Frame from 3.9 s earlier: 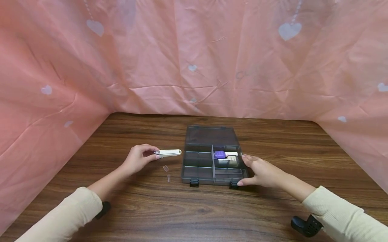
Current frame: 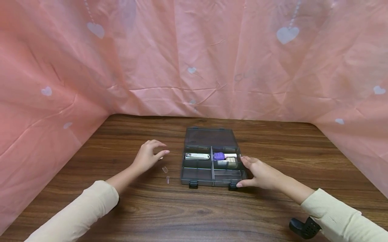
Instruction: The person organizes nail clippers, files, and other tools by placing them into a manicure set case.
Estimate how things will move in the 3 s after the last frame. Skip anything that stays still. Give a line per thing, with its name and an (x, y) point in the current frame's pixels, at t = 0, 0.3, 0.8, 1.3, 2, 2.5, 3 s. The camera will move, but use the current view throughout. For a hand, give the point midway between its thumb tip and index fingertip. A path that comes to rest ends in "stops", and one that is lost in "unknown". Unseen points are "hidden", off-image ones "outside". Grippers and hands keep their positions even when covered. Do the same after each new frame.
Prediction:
small white nail clipper: hidden (157, 158) (155, 159) (155, 159) (156, 159) (159, 156) (167, 150)

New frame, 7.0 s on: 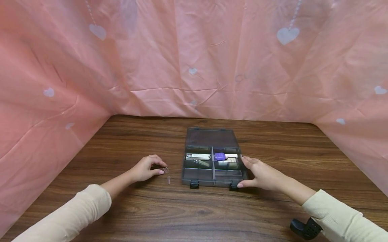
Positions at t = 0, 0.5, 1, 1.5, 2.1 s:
wide clear nail tip: (166, 170) (166, 171) (166, 169) (170, 165) (186, 161)
left hand: (169, 170) (169, 170) (169, 170) (173, 166) (188, 161)

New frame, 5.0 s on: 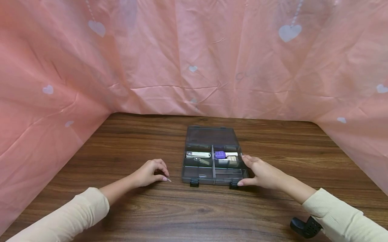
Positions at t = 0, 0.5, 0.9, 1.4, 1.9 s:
narrow clear nail tip: (169, 179) (169, 179) (169, 177) (173, 170) (188, 165)
left hand: (171, 179) (171, 179) (171, 177) (175, 169) (190, 164)

